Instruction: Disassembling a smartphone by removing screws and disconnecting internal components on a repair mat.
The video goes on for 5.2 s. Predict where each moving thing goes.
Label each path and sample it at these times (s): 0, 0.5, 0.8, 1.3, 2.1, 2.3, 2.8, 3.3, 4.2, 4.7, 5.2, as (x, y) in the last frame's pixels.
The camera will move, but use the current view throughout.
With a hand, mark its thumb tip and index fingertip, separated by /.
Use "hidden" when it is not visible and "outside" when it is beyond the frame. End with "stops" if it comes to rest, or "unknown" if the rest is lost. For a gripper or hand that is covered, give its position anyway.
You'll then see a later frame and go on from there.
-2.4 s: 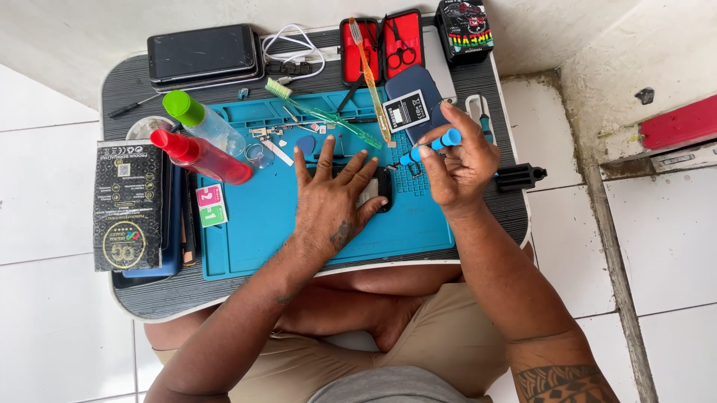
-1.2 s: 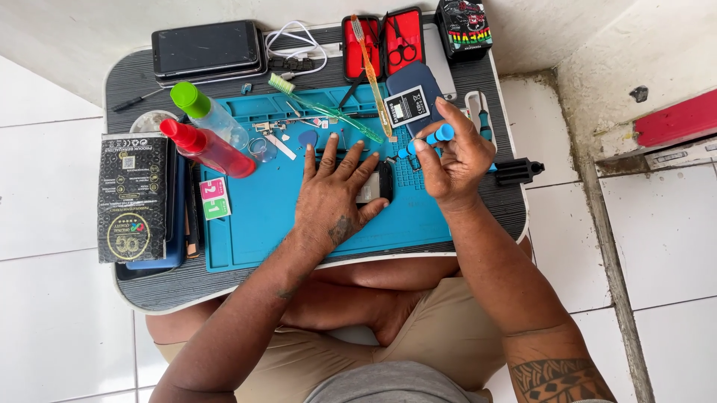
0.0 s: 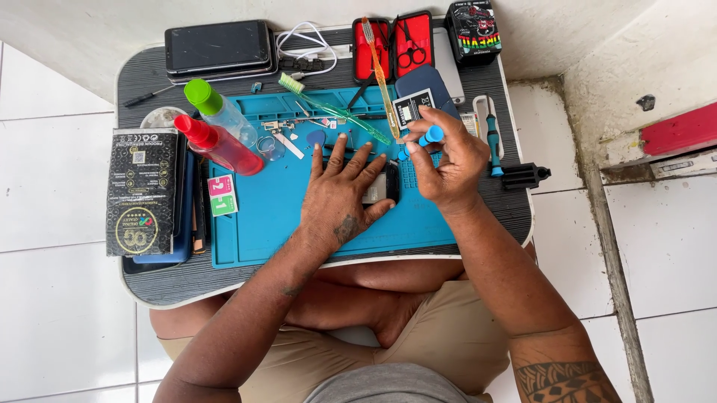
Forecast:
blue precision screwdriver: (420, 142) (412, 144) (411, 142) (410, 142) (409, 142) (410, 141) (407, 141) stops
right hand: (411, 141)/(422, 108) (418, 137)/(413, 115) (411, 139)/(410, 119) (416, 133)/(408, 116) (408, 134)/(405, 119) (412, 133)/(407, 115) (412, 133)/(404, 118) (405, 132)/(401, 116) (402, 138)/(400, 124) stops

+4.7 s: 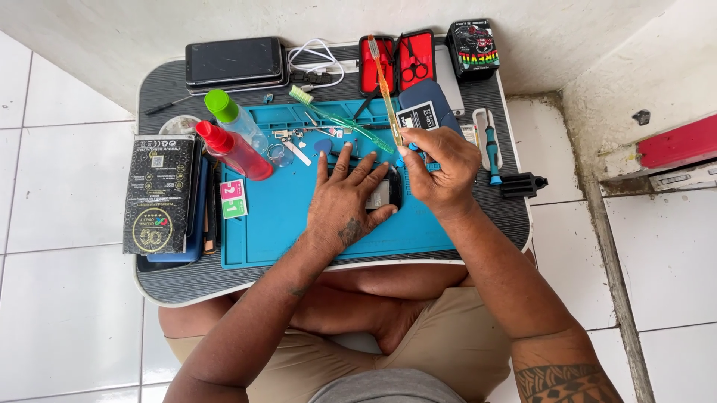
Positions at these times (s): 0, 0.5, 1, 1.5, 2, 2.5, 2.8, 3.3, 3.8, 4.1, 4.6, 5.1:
blue precision screwdriver: (407, 154) (407, 154) (407, 154) (408, 153) (407, 152) (406, 153) (405, 153) (408, 151) (408, 151) (407, 150) (415, 121) (338, 146)
right hand: (404, 144)/(402, 131) (405, 145)/(402, 132) (404, 145)/(402, 132) (407, 146)/(405, 132) (413, 142)/(402, 131) (412, 142)/(401, 129) (406, 143)/(399, 131) (409, 141)/(404, 127) (409, 141)/(408, 127) (410, 142)/(410, 126) (428, 116)/(444, 88) (346, 138)/(348, 112)

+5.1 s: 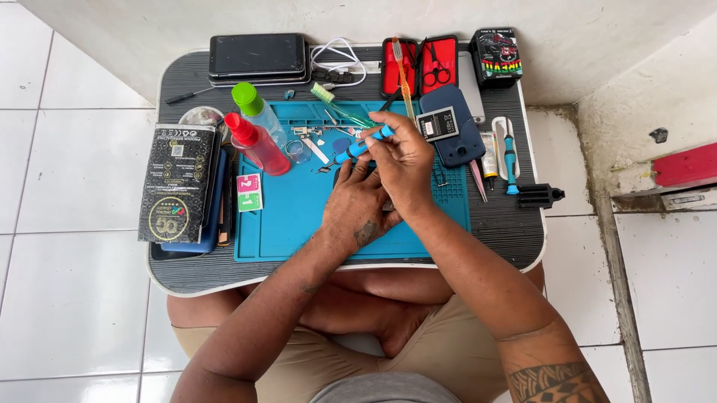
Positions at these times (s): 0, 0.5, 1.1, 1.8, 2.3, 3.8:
blue precision screwdriver: (361, 147) (353, 149) (352, 149) (354, 149) (420, 136) (441, 130)
left hand: (410, 208)/(398, 178) (409, 207)/(390, 184) (409, 207)/(391, 187) (407, 206)/(395, 180) (415, 207)/(407, 169) (391, 161)/(385, 154)
right hand: (369, 139)/(373, 113) (360, 142)/(360, 123) (359, 142)/(359, 126) (363, 142)/(365, 124) (437, 124)/(445, 101) (458, 119)/(464, 96)

